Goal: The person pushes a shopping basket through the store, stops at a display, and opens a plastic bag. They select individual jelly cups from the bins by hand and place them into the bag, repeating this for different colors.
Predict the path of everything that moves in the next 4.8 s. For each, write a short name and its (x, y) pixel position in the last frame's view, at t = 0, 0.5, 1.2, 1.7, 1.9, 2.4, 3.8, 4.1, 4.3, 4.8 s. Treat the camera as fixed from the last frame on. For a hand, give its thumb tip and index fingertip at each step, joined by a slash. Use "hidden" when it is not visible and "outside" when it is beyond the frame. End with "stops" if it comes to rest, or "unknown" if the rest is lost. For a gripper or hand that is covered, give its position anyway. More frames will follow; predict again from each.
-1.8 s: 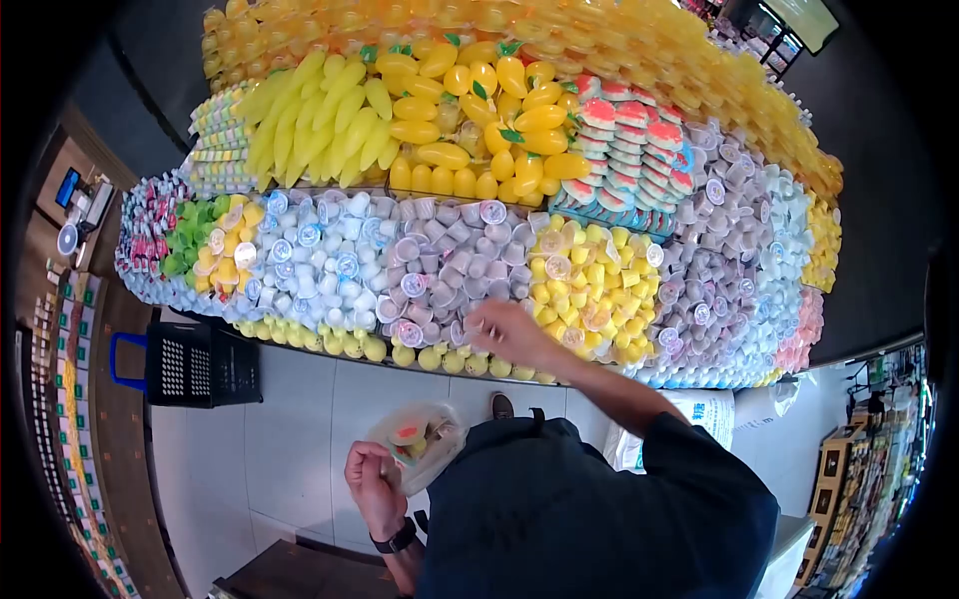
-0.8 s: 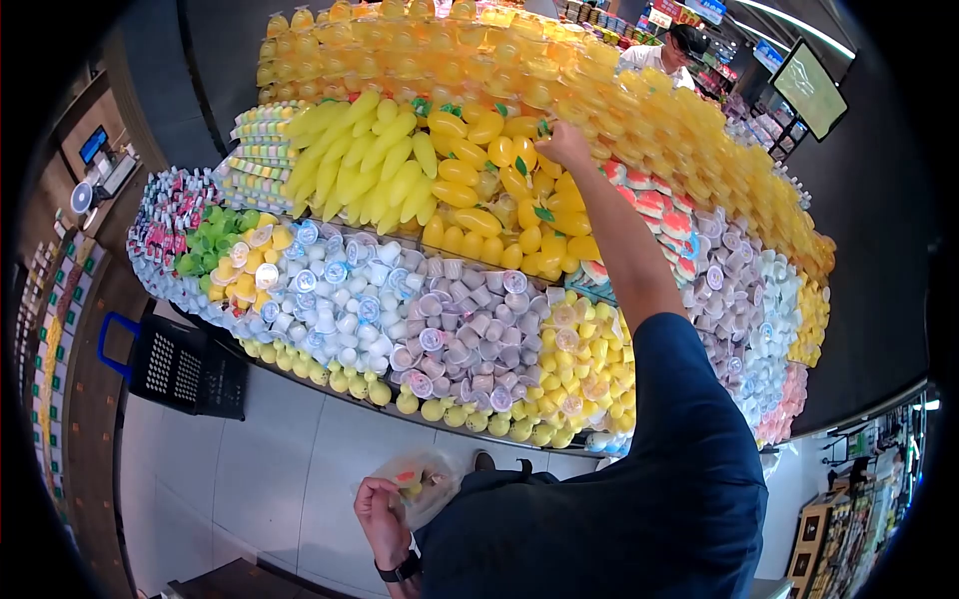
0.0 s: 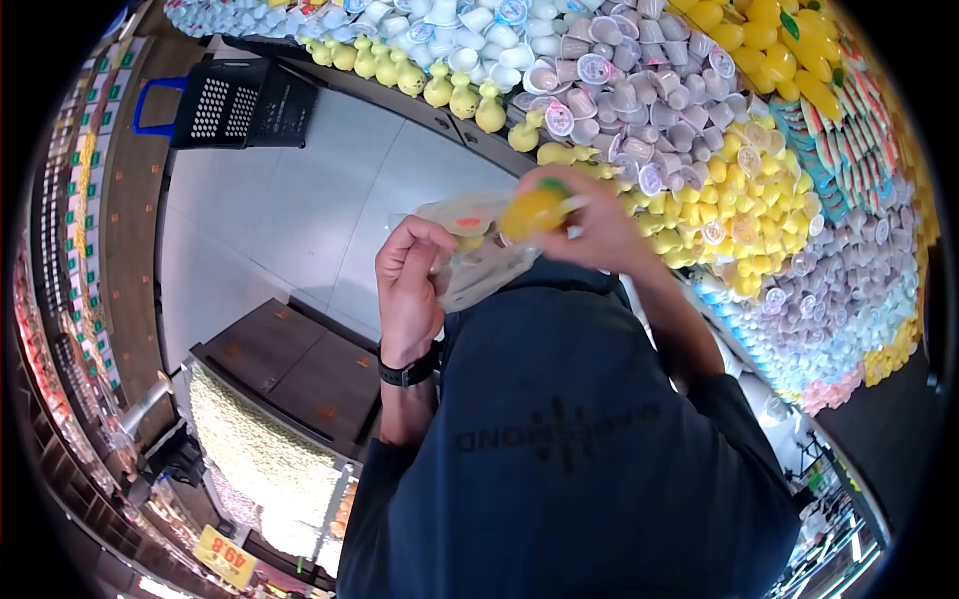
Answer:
clear plastic bag: (477, 252) (423, 234) (424, 161) (328, 110) (299, 114) (289, 99) (324, 107) (310, 107) (308, 98) (300, 93)
mango-shaped jelly: (533, 211) (416, 237) (400, 170) (320, 112) (293, 115) (269, 104) hidden hidden hidden (263, 80)
mango-shaped jelly: hidden hidden hidden hidden hidden hidden hidden hidden (447, 11) (306, 101)
left hand: (432, 238)/(444, 245) (388, 231)/(404, 235) (426, 168)/(435, 159) (334, 95)/(343, 97) (308, 93)/(318, 91) (282, 91)/(292, 86) (264, 108)/(263, 111) (268, 110)/(266, 114) (264, 106)/(266, 104) (263, 95)/(264, 94)
right hand: (539, 231)/(533, 183) (414, 255)/(408, 221) (443, 191)/(457, 180) (359, 139)/(362, 129) (329, 125)/(332, 117) (318, 116)/(318, 106) unknown

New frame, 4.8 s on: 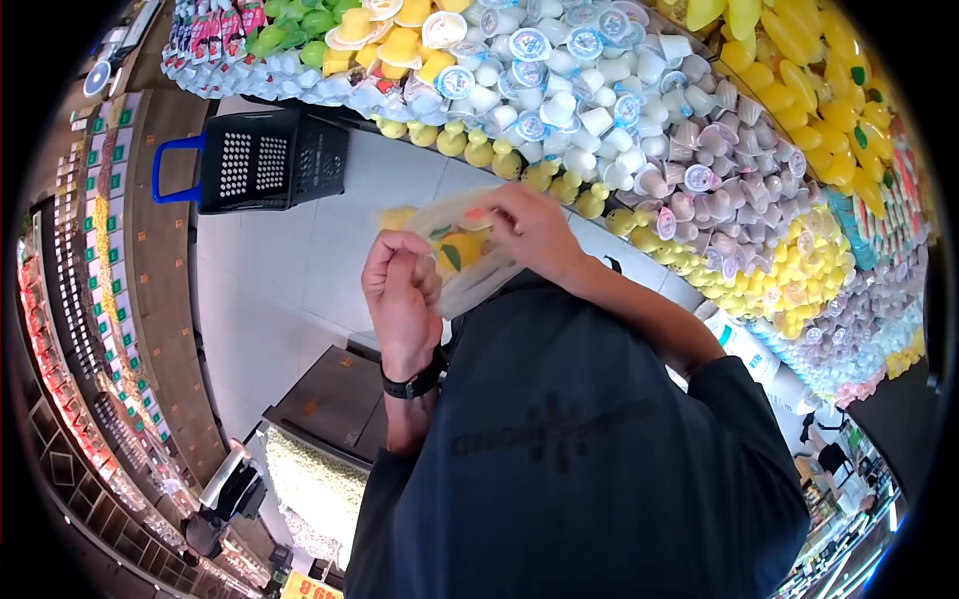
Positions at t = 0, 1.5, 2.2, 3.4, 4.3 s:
clear plastic bag: (465, 252) (489, 264) (466, 270) (361, 254) (272, 185)
mango-shaped jelly: (397, 220) hidden hidden (294, 245) (228, 167)
mango-shaped jelly: (460, 249) (464, 274) (446, 279) (346, 263) (259, 191)
white jelly cup: hidden (685, 132) (714, 72) (422, 224) (298, 166)
left hand: (407, 245)/(417, 251) (411, 257)/(420, 265) (394, 272)/(403, 275) (311, 262)/(313, 268) (238, 190)/(235, 194)
right hand: (488, 236)/(477, 202) (666, 139)/(677, 132) (692, 67)/(724, 64) (447, 232)/(440, 215) (433, 36)/(435, 20)

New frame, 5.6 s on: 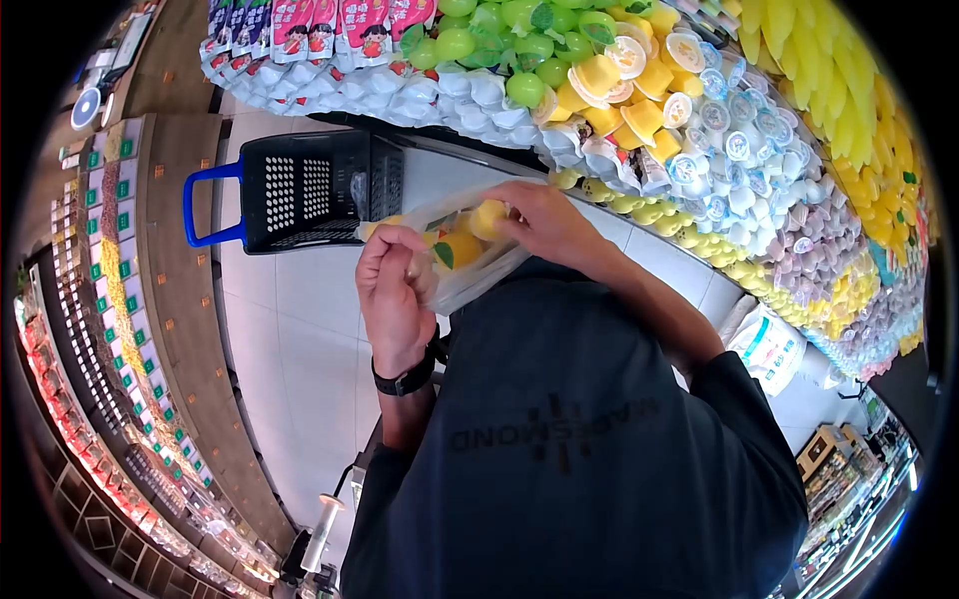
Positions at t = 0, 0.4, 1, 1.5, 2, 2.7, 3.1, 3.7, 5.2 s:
clear plastic bag: (465, 250) (455, 258) (459, 251) (465, 247) (455, 252) (468, 250) (490, 242) (499, 241) (473, 260)
mango-shaped jelly: (382, 226) (372, 237) (359, 252) (363, 245) (364, 242) (390, 232) (406, 227) hidden (397, 244)
mango-shaped jelly: (457, 249) (443, 264) (435, 265) (440, 261) (442, 252) (468, 260) (477, 254) (484, 256) (468, 265)
white jelly cup: hidden (497, 222) (495, 218) (498, 218) hidden hidden (540, 215) (550, 216) hidden
yellow jelly cup: (489, 219) (453, 239) (447, 241) (447, 235) (447, 229) hidden hidden hidden hidden
green apple-shaped jelly: hidden hidden hidden outside (496, 219) (471, 232) (482, 227) (491, 228) (476, 238)
left hand: (403, 242)/(411, 247) (387, 258)/(394, 261) (392, 259)/(398, 263) (402, 252)/(408, 256) (404, 245)/(411, 247) (415, 250)/(421, 254) (413, 246)/(416, 253) (417, 246)/(421, 251) (423, 250)/(431, 256)
right hand: (502, 223)/(490, 196) (518, 239)/(506, 221) (644, 48)/(648, 23) outside (508, 221)/(494, 192) (499, 242)/(486, 222) (705, 166)/(706, 150) (762, 144)/(765, 150) (493, 249)/(474, 240)

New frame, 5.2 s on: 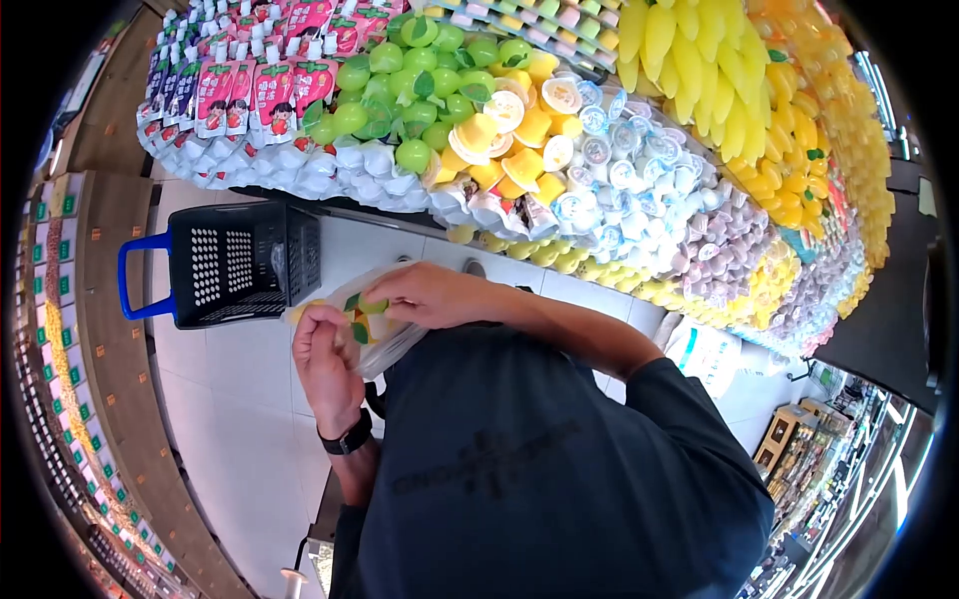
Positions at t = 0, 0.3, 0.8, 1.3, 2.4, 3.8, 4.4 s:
clear plastic bag: (372, 322) (374, 318) (371, 316) (367, 326) (363, 321) (328, 344) (341, 348)
mango-shaped jelly: (304, 313) (292, 315) (284, 323) (281, 339) hidden (260, 371) (261, 348)
mango-shaped jelly: (367, 326) (360, 326) (353, 331) (348, 341) (345, 332) (321, 363) hidden
green apple-shaped jelly: (372, 301) (360, 300) (350, 306) (344, 316) hidden (309, 341) hidden
white jelly cup: hidden (406, 281) (395, 284) (384, 295) hidden (337, 318) hidden
yellow jelly cup: hidden hidden (564, 99) (536, 124) (341, 307) (320, 324) hidden
left hand: (327, 317)/(334, 321) (319, 323)/(323, 323) (313, 328)/(318, 333) (315, 332)/(322, 332) (307, 323)/(312, 327) (291, 349)/(295, 349) (301, 340)/(312, 342)
right hand: (391, 310)/(373, 303) (434, 284)/(421, 275) (555, 107)/(567, 93) (532, 132)/(539, 114) (358, 320)/(342, 314) (408, 60)/(406, 54) (324, 334)/(321, 328)

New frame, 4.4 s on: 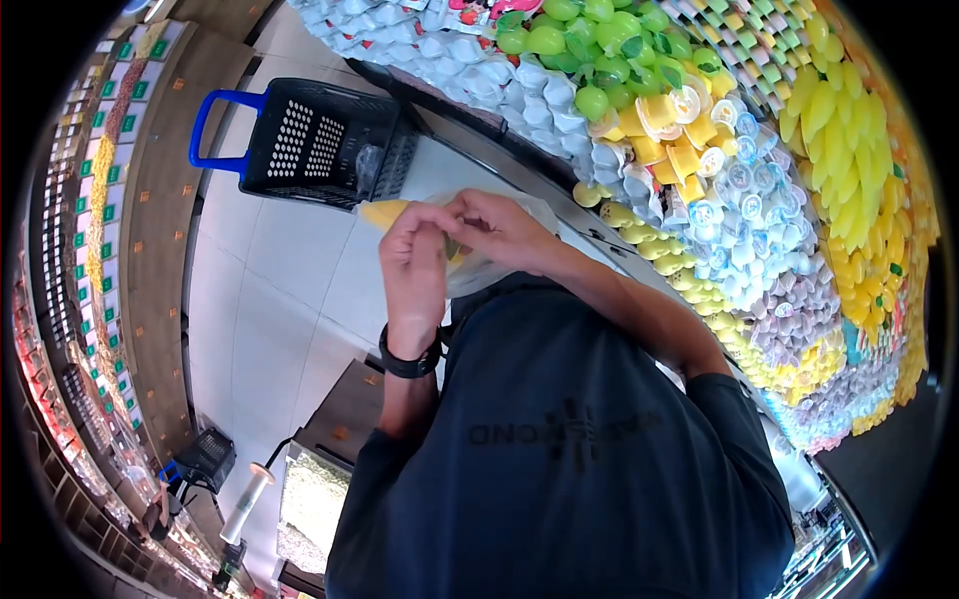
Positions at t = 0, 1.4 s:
clear plastic bag: (479, 247) (446, 223)
left hand: (435, 222)/(451, 228) (357, 229)/(381, 219)
right hand: (448, 230)/(444, 223) (524, 190)/(531, 203)

